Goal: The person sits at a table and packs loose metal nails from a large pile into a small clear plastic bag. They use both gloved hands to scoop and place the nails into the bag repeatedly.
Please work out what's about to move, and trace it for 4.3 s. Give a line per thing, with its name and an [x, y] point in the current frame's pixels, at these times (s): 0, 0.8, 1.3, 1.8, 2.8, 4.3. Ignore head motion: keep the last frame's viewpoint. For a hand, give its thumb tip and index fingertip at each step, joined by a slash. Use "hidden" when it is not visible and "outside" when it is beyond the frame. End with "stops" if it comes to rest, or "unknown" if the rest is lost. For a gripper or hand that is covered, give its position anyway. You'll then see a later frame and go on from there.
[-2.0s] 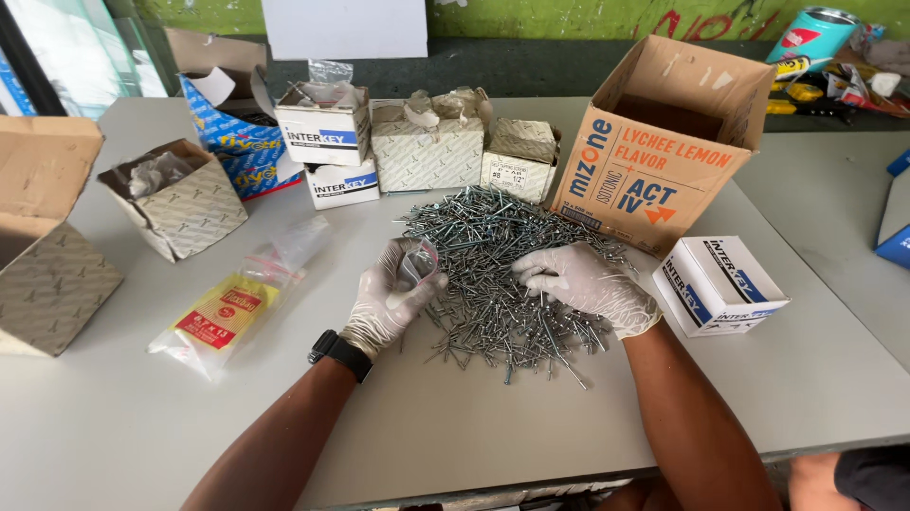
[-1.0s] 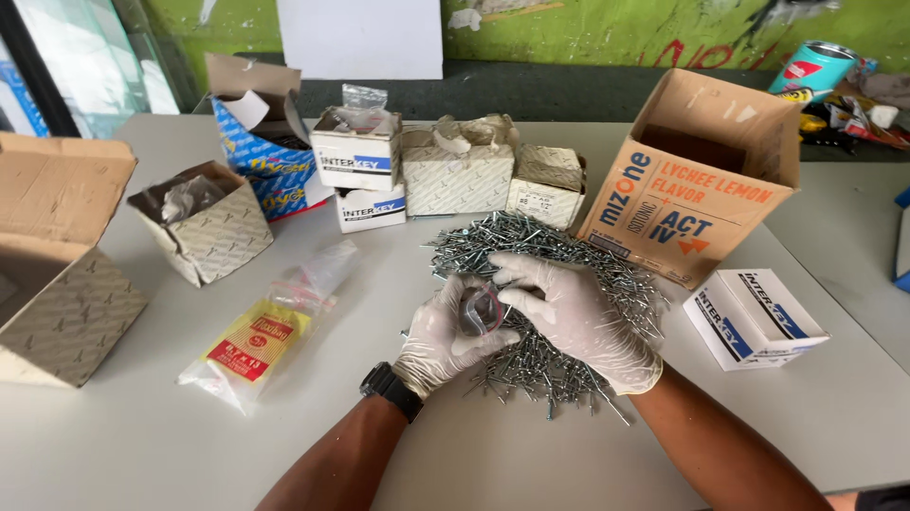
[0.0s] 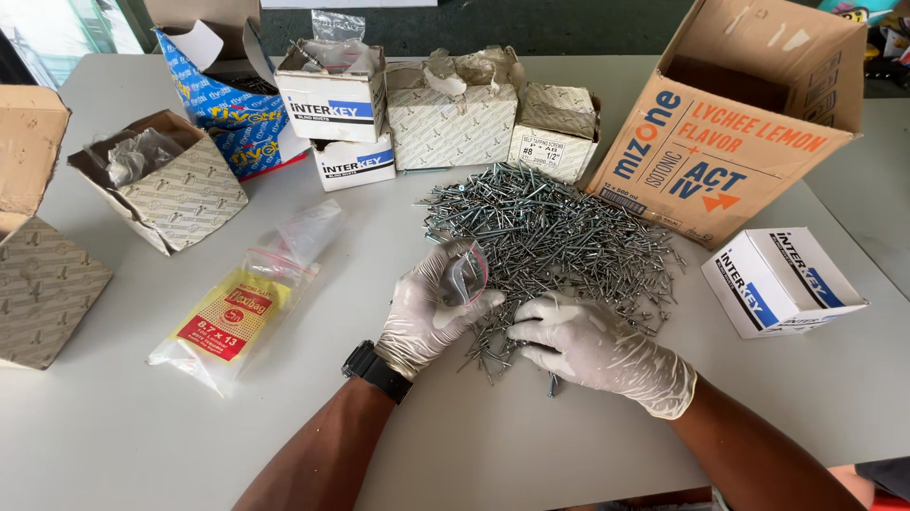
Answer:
small clear zip bag: [464, 275] [480, 287] [493, 304] [497, 307] [496, 307] [514, 292]
pinch of metal nails: hidden [538, 276] [522, 292] [520, 296] [519, 294] hidden
left hand: [504, 299]/[470, 245] [507, 316]/[486, 240] [498, 345]/[504, 263] [499, 342]/[510, 264] [504, 341]/[506, 276] [537, 339]/[489, 252]
right hand: [525, 350]/[514, 337] [555, 273]/[545, 257] [541, 290]/[530, 274] [538, 294]/[530, 279] [542, 300]/[525, 279] [540, 284]/[544, 280]

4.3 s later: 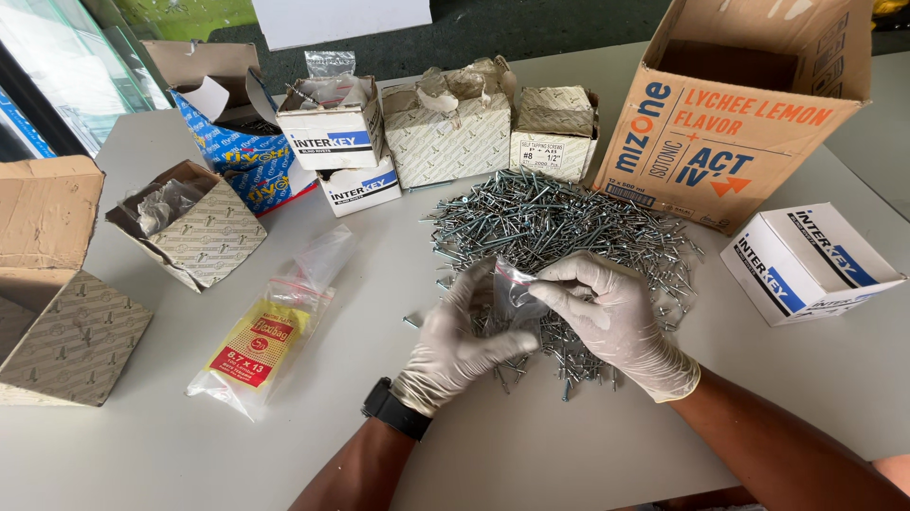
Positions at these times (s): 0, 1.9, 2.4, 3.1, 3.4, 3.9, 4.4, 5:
small clear zip bag: [513, 298] [470, 302] [492, 305] [435, 277] [463, 293] [456, 301] [458, 304] [481, 317]
left hand: [539, 343]/[489, 260] outside/[774, 434] [523, 329]/[498, 251] [473, 306]/[437, 244] [474, 321]/[457, 257] [493, 327]/[463, 268] [504, 328]/[465, 270] [515, 344]/[485, 285]
right hand: [537, 288]/[541, 283] [506, 335]/[487, 320] [510, 329]/[516, 322] [512, 318]/[503, 306] [523, 302]/[515, 291] [521, 317]/[517, 290] [532, 300]/[518, 277] [525, 304]/[524, 272]

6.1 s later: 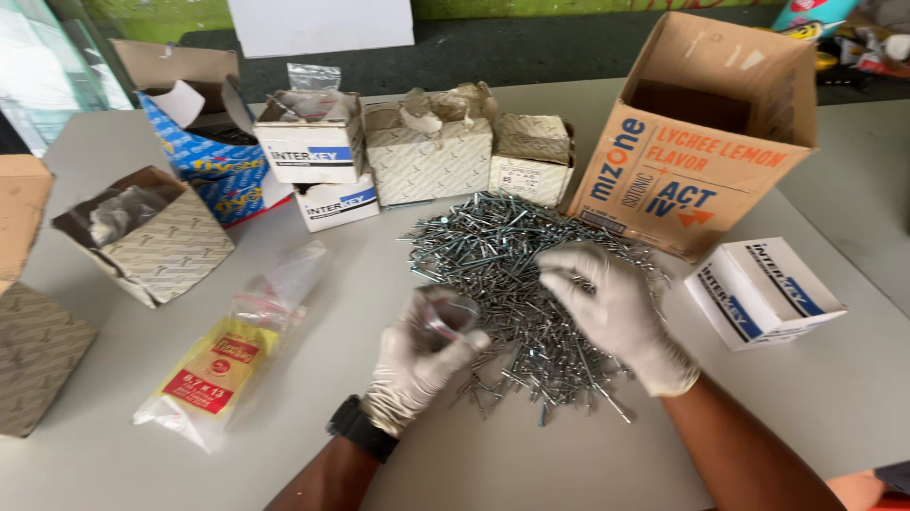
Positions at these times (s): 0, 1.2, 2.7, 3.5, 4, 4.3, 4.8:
small clear zip bag: [445, 318] [451, 320] [478, 338] [480, 355] [486, 357] [487, 339] [488, 338]
left hand: [483, 342]/[461, 301] [486, 337]/[464, 304] [509, 365]/[482, 308] [502, 381]/[489, 318] [498, 385]/[491, 317] [486, 380]/[485, 311] [473, 364]/[480, 308]
right hand: [545, 282]/[543, 264] [611, 266]/[605, 251] [507, 323]/[496, 303] [510, 344]/[505, 339] [504, 357]/[496, 351] [513, 330]/[500, 327] [511, 340]/[500, 333]

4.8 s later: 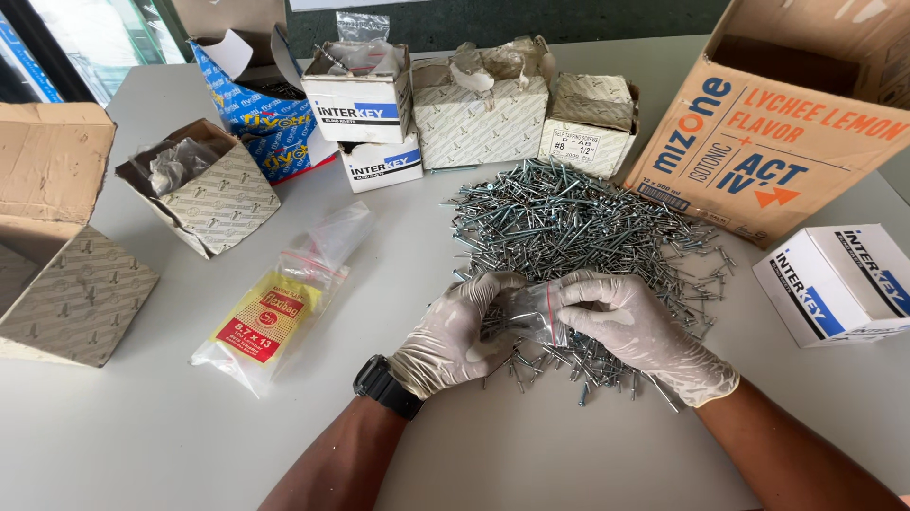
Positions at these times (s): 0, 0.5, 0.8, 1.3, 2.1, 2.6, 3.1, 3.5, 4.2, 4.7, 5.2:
small clear zip bag: [528, 314] [528, 285] [515, 303] [525, 303] [522, 309] [531, 299] [515, 287] [527, 280] [519, 269] [528, 279] [536, 289]
left hand: [511, 339]/[521, 282] [500, 310]/[504, 262] [501, 283]/[512, 270] [515, 334]/[515, 285] [517, 320]/[513, 296] [518, 296]/[513, 282] [480, 273]/[488, 271] [491, 302]/[499, 278] [485, 301]/[497, 266] [491, 315]/[506, 274] [503, 308]/[502, 289]
right hand: [551, 317]/[541, 309] [560, 301]/[542, 289] [558, 296]/[552, 286] [566, 313]/[546, 308] [547, 333]/[538, 313] [550, 309]/[540, 298] [556, 291]/[547, 284] [570, 271]/[564, 268] [577, 267]/[566, 252] [580, 274]/[572, 258] [560, 299]/[546, 287]

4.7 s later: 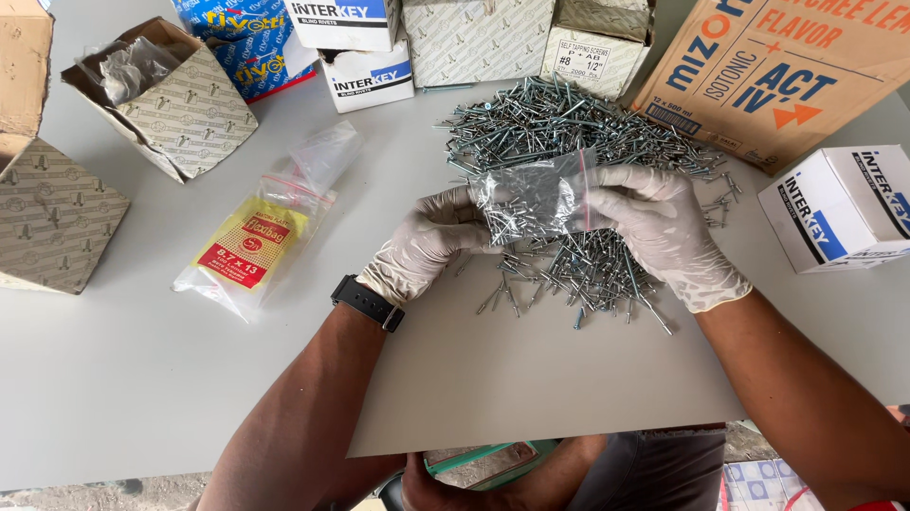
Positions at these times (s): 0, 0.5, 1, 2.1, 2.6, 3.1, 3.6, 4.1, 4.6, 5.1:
small clear zip bag: [535, 200] [542, 212] [542, 218] [526, 225] [526, 230] [526, 230] [523, 233] [524, 230] [529, 237] [445, 161]
left hand: [495, 237]/[511, 194] [506, 232]/[506, 213] [530, 247]/[523, 220] [517, 243]/[516, 204] [526, 256]/[521, 213] [523, 245]/[522, 210] [529, 247]/[524, 216] [523, 243]/[523, 204] [526, 268]/[540, 187] [481, 181]/[459, 172]
right hand: [589, 195]/[582, 178] [567, 222]/[552, 210] [557, 222]/[552, 213] [551, 245]/[549, 228] [548, 243]/[546, 224] [547, 242]/[548, 225] [543, 248]/[542, 227] [546, 231]/[543, 223] [546, 245]/[540, 236] [597, 187]/[602, 182]

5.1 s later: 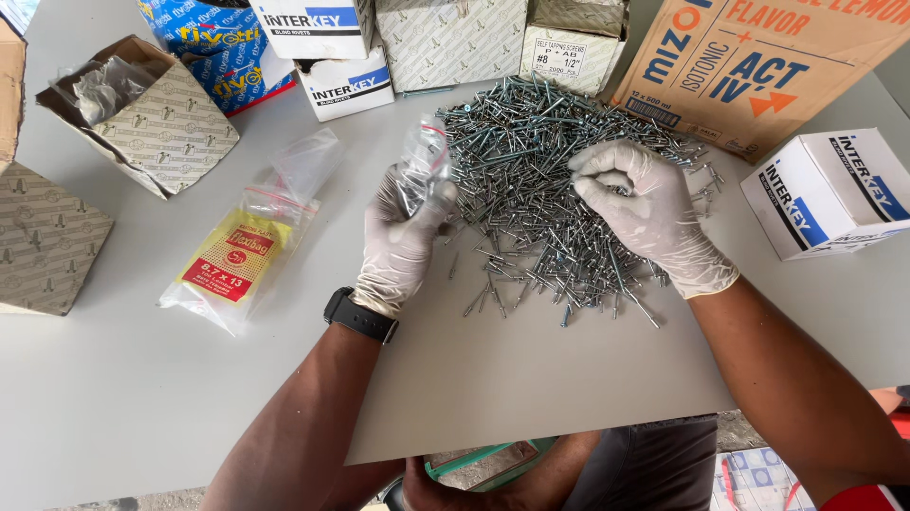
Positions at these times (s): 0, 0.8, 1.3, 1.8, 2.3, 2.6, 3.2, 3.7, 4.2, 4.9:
small clear zip bag: [422, 165] [452, 187] [478, 204] [478, 205] [481, 207] [489, 215] [503, 226] [508, 227] [509, 224] [464, 189]
pinch of metal nails: hidden hidden hidden hidden hidden [569, 201] [535, 211] [536, 206] hidden hidden
left hand: [459, 183]/[437, 175] [479, 214]/[458, 188] [497, 234]/[482, 200] [500, 231]/[484, 200] [496, 236]/[480, 209] [505, 241]/[484, 195] [509, 258]/[499, 195] [523, 256]/[506, 204] [535, 251]/[518, 208] [499, 208]/[483, 195]
right hand: [576, 183]/[580, 178] [562, 238]/[547, 230] [583, 202]/[576, 190] [566, 233]/[551, 208] [577, 215]/[569, 205] [582, 197]/[575, 179] [551, 217]/[550, 200] [551, 209]/[549, 195] [551, 216]/[551, 200] [583, 232]/[573, 207]

